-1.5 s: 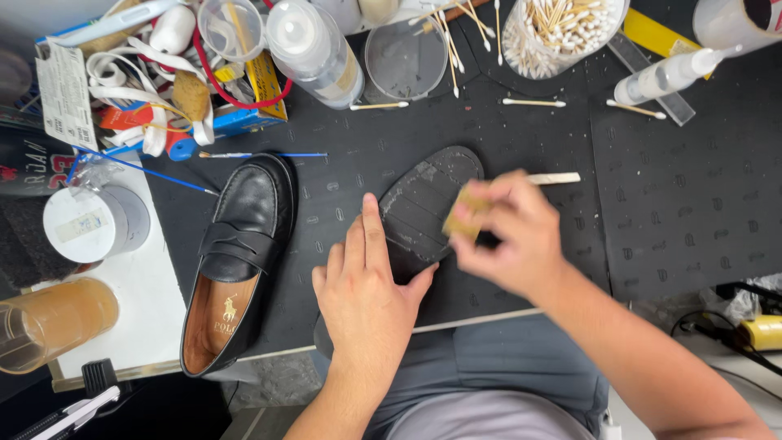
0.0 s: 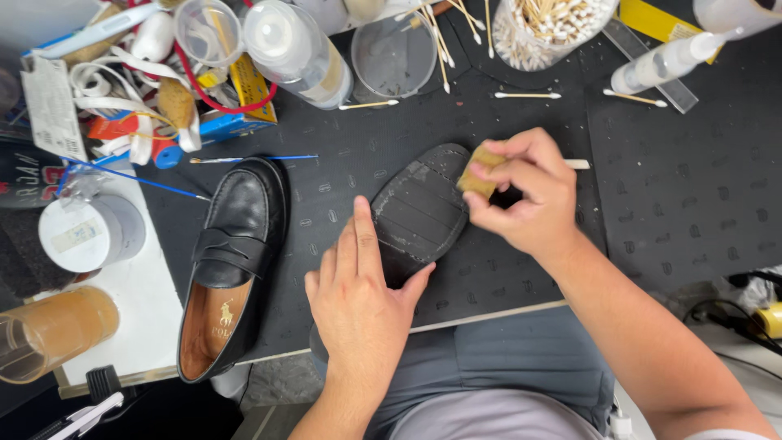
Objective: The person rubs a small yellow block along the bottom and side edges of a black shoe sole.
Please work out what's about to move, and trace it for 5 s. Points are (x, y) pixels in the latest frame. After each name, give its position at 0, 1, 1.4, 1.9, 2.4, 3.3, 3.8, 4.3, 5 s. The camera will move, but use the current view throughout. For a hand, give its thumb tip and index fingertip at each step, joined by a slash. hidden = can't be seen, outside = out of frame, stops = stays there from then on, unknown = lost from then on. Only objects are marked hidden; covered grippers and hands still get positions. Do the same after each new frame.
small yellow rubber block: (483, 172) (478, 200) (471, 171) (508, 239) (505, 274) (498, 286) (497, 269) (512, 255) (508, 257)
left hand: (429, 273)/(354, 200) (436, 256)/(369, 185) (441, 254)/(370, 187) (433, 254)/(427, 236) (480, 268)/(465, 267) (454, 271)/(428, 276) (470, 275)/(441, 275) (499, 282)/(503, 260) (430, 155)/(424, 155)
right hand: (469, 192)/(480, 170) (480, 198)/(478, 177) (458, 145)/(470, 150) (530, 201)/(501, 211) (508, 224)/(484, 266) (520, 291)/(481, 295) (495, 284)/(481, 291) (503, 276)/(511, 275) (522, 272)/(490, 259)

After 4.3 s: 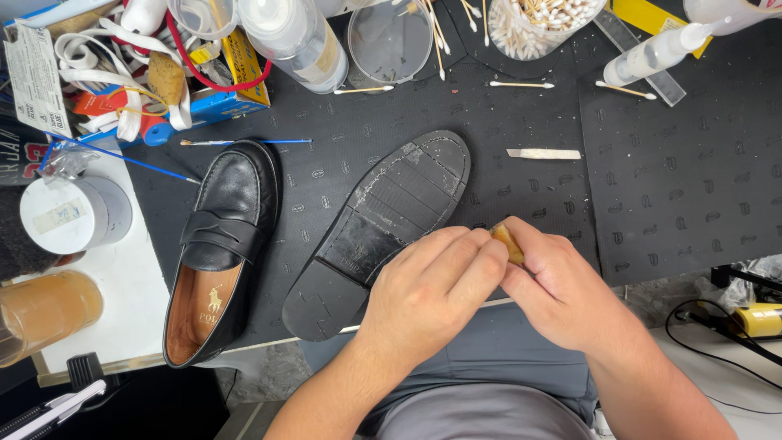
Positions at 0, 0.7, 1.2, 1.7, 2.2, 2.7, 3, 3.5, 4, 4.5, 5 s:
small yellow rubber block: (506, 243) (502, 245) (505, 234) (508, 236) (515, 233) (506, 245) (510, 242) (520, 237) (514, 248) (518, 226) (505, 232)
left hand: (492, 269)/(497, 246) (427, 136)/(421, 135) (497, 225)/(491, 215) (445, 130)/(427, 99) (488, 234)/(480, 219) (465, 233)/(452, 230) (410, 156)/(412, 148) (484, 235)/(476, 222) (395, 208)/(418, 217) (496, 235)/(489, 219) (483, 241)/(471, 221)
right hand: (496, 265)/(504, 264) (515, 261)/(483, 248) (506, 240)/(483, 224) (530, 239)/(489, 222) (504, 244)/(499, 226) (520, 253)/(493, 236) (524, 249)/(500, 232) (517, 248)/(513, 225) (525, 254)/(504, 236) (516, 238)/(500, 221) (506, 247)/(494, 236)

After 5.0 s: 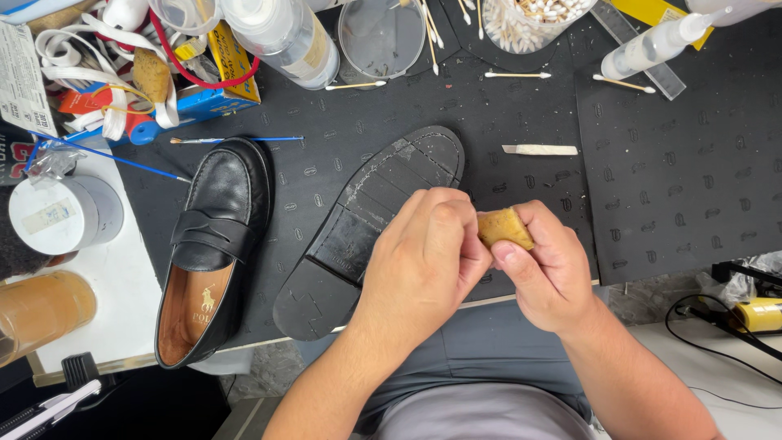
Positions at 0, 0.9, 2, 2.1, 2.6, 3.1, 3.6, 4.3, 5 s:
small yellow rubber block: (503, 230) (499, 228) (492, 241) (485, 244) (493, 253) (486, 255) (508, 254) (491, 265) (500, 255)
left hand: (480, 239)/(467, 220) (478, 242)/(477, 220) (470, 238)/(471, 222) (463, 236)/(466, 217) (469, 250)/(463, 227) (471, 218)/(468, 188) (510, 252)/(497, 236) (438, 214)/(452, 224) (462, 242)/(453, 234)
right hand: (505, 245)/(493, 233) (470, 255)/(477, 211) (469, 272)/(480, 235) (467, 273)/(483, 240) (478, 281)/(478, 257) (480, 278)/(475, 255) (486, 280)/(490, 271) (502, 284)/(484, 276) (485, 274)/(499, 272)

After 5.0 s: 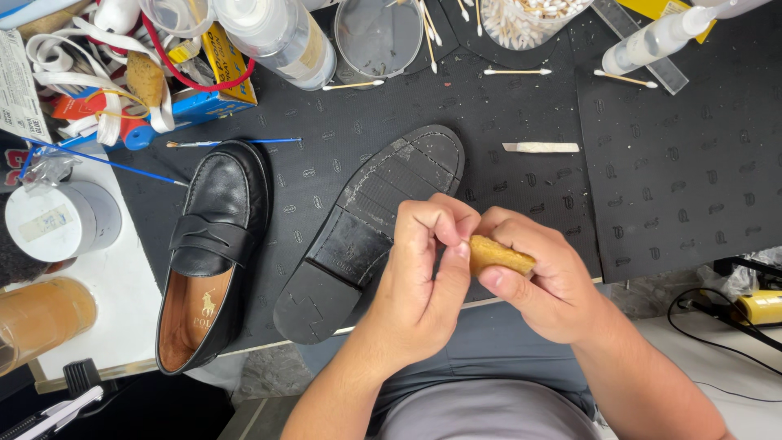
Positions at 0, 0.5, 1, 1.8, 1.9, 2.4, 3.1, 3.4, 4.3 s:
small yellow rubber block: (500, 258) (538, 222) (513, 176) (454, 146) (456, 154) (450, 216) (453, 224) (422, 186) (444, 202)
black leather loafer: (368, 230) (368, 230) (372, 233) (391, 244) (388, 244) (404, 217) (400, 217) stops
left hand: (461, 245)/(452, 238) (362, 202)/(332, 185) (398, 268)/(334, 183) (423, 280)/(349, 196) (418, 280)/(347, 190) (402, 262)/(379, 168) (423, 257)/(378, 169) (424, 258)/(380, 172) (423, 255)/(375, 168)
right hand: (484, 277)/(499, 274) (517, 225)/(541, 237) (485, 180)/(515, 160) (437, 169)/(443, 146) (442, 175)/(447, 153) (457, 237)/(451, 213) (443, 233)/(446, 196) (413, 185)/(416, 166) (423, 194)/(431, 180)

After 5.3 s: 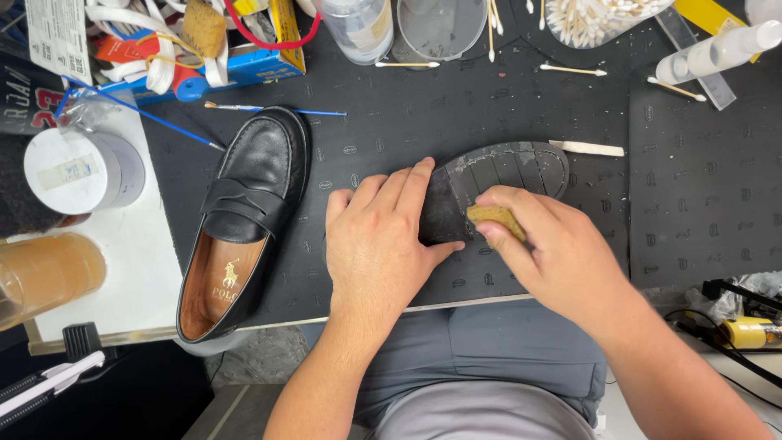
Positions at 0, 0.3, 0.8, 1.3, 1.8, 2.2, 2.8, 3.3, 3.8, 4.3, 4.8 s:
small yellow rubber block: (496, 221) (481, 193) (489, 215) (486, 228) (482, 212) (538, 168) (538, 154) (526, 141) (507, 171) (530, 129) (538, 129)
black leather loafer: (445, 204) (445, 205) (445, 206) (442, 211) (444, 210) (442, 207) (426, 201) (421, 210) (431, 209) (433, 205) (423, 209)
left hand: (457, 254)/(426, 160) (455, 254)/(426, 161) (456, 255)/(425, 162) (455, 259)/(423, 167) (455, 259)/(424, 165) (454, 253)/(421, 163) (448, 234)/(386, 163) (441, 247)/(384, 174) (448, 250)/(401, 148) (448, 248)/(406, 144) (421, 258)/(416, 140)
right hand: (483, 229)/(485, 196) (468, 196)/(476, 169) (480, 199)/(485, 193) (472, 217)/(482, 210) (465, 194)/(480, 188) (535, 154)/(556, 141) (518, 181)/(528, 153) (509, 165)/(521, 139) (491, 195)/(501, 173) (515, 149)/(527, 129) (525, 158)/(534, 135)

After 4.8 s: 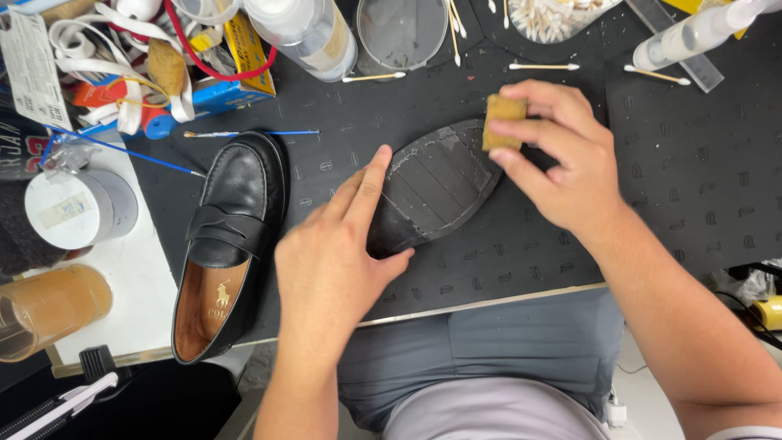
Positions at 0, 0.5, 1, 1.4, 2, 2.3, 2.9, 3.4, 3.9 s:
small yellow rubber block: (505, 123) (496, 175) (488, 165) (484, 170) (479, 173) (514, 169) (481, 178) (494, 180) (480, 176)
left hand: (402, 263)/(380, 150) (455, 228)/(417, 135) (452, 230)/(413, 138) (453, 226)/(413, 135) (455, 233)/(415, 136) (453, 226)/(418, 131) (454, 234)/(415, 135) (454, 227)/(414, 134) (454, 227)/(403, 143)
right hand: (496, 153)/(500, 130) (479, 200)/(488, 182) (483, 181)/(489, 178) (481, 181)/(489, 184) (480, 189)/(483, 188) (525, 170)/(515, 156) (464, 202)/(483, 182) (479, 206)/(493, 187) (468, 188)/(477, 186)

